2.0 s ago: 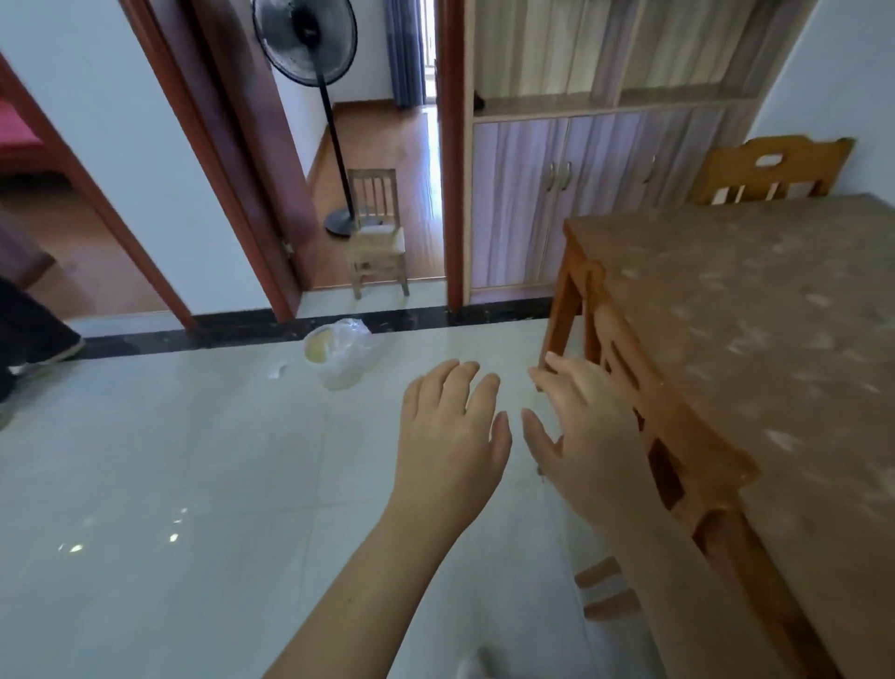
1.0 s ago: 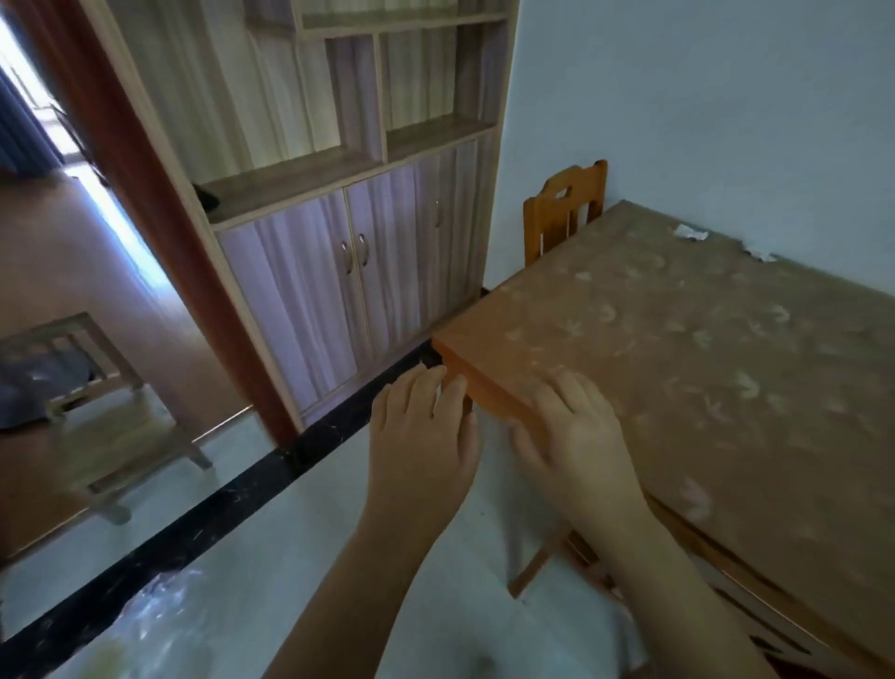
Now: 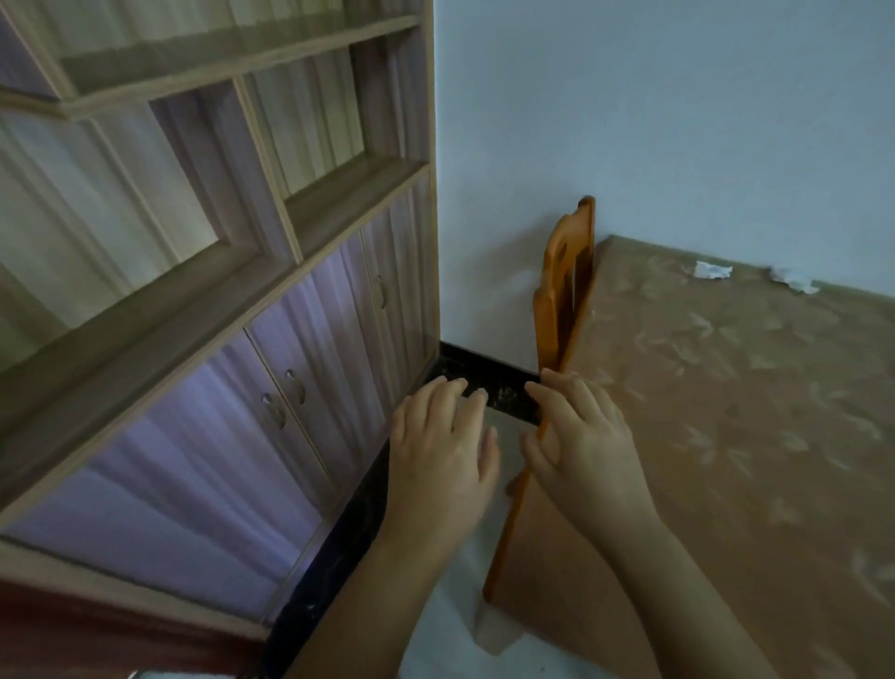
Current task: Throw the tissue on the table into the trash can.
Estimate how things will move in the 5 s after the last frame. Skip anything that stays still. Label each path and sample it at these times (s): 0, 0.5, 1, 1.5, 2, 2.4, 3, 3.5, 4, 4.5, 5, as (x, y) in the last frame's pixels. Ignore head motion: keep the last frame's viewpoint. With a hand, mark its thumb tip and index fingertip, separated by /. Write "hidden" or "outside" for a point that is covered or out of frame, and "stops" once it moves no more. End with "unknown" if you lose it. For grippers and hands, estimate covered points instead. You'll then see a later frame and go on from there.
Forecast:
crumpled white tissue: (712, 270) (712, 270) (712, 270) (712, 270) (712, 270) (712, 270) (712, 270) (714, 271) (712, 272) (706, 262) (697, 228)
crumpled white tissue: (794, 280) (794, 280) (794, 280) (794, 280) (794, 280) (794, 280) (794, 280) (794, 280) (789, 274) (765, 274) (740, 251)
left hand: (488, 428)/(478, 397) (412, 273)/(418, 261) (494, 205)/(500, 198) (563, 170)/(571, 169) (624, 152)/(635, 155) (687, 185)/(697, 190) (717, 259)/(729, 261) (713, 271)/(723, 276) (713, 271)/(715, 277) (709, 262)/(714, 264) (699, 230)/(704, 229)
right hand: (527, 423)/(531, 389) (445, 285)/(461, 262) (517, 203)/(537, 198) (586, 191)/(606, 179) (636, 174)/(658, 161) (701, 204)/(721, 196) (755, 269)/(773, 266) (771, 273)/(783, 273) (778, 266)/(775, 279) (760, 273)/(756, 275) (738, 246)/(733, 252)

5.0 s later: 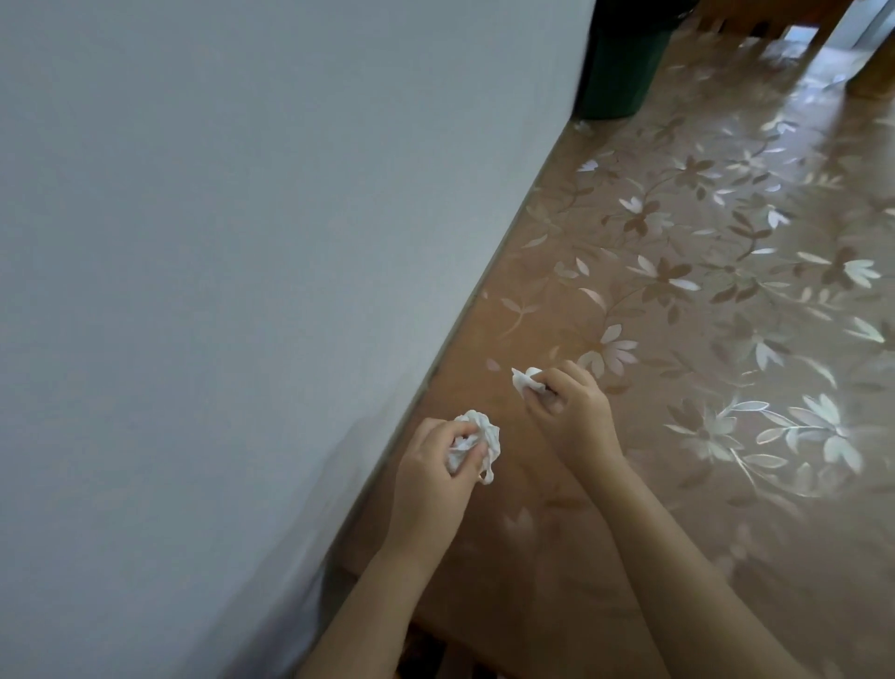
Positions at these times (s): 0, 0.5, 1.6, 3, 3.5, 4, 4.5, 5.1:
crumpled white tissue: (475, 444) (490, 622) hidden hidden hidden outside outside outside
crumpled white tissue: (531, 382) (582, 553) hidden hidden hidden outside outside outside
left hand: (482, 441)/(479, 429) (500, 615)/(502, 614) unknown
right hand: (521, 382)/(534, 396) (568, 570)/(587, 589) unknown

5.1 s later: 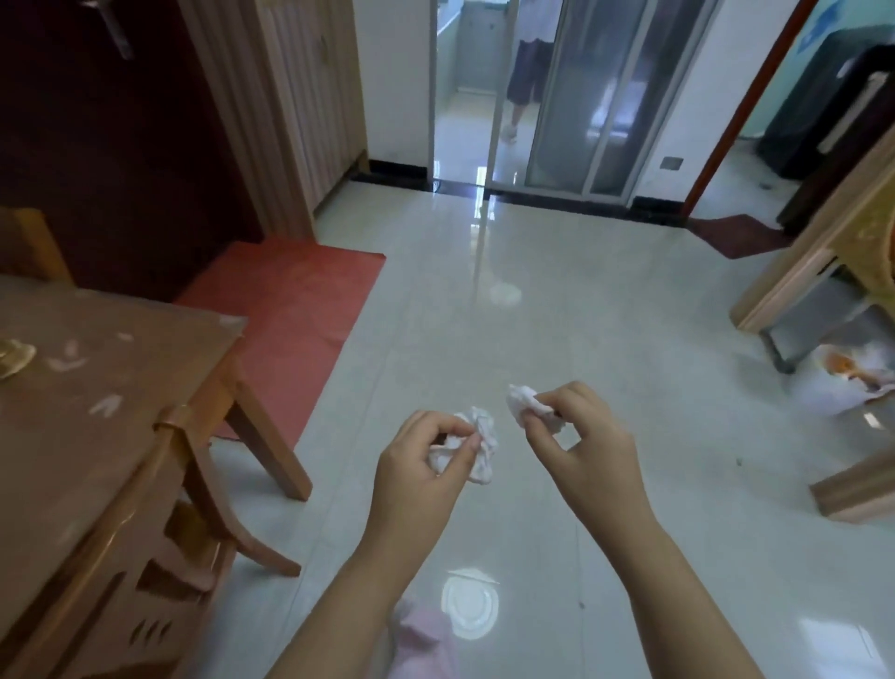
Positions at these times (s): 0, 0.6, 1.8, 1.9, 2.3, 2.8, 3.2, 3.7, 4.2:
crumpled white tissue: (471, 444) (349, 226) (141, 82) (118, 81) (32, 72) outside outside outside outside
crumpled white tissue: (531, 406) (374, 198) (153, 70) (127, 65) (33, 59) outside outside outside outside
left hand: (475, 440)/(475, 440) (353, 230)/(348, 214) (141, 82)/(138, 77) (118, 80)/(115, 75) (32, 72)/(30, 67) outside outside outside outside
right hand: (530, 407)/(532, 427) (371, 196)/(379, 214) (149, 74)/(159, 75) (124, 70)/(132, 69) (28, 58)/(35, 66) outside outside outside outside

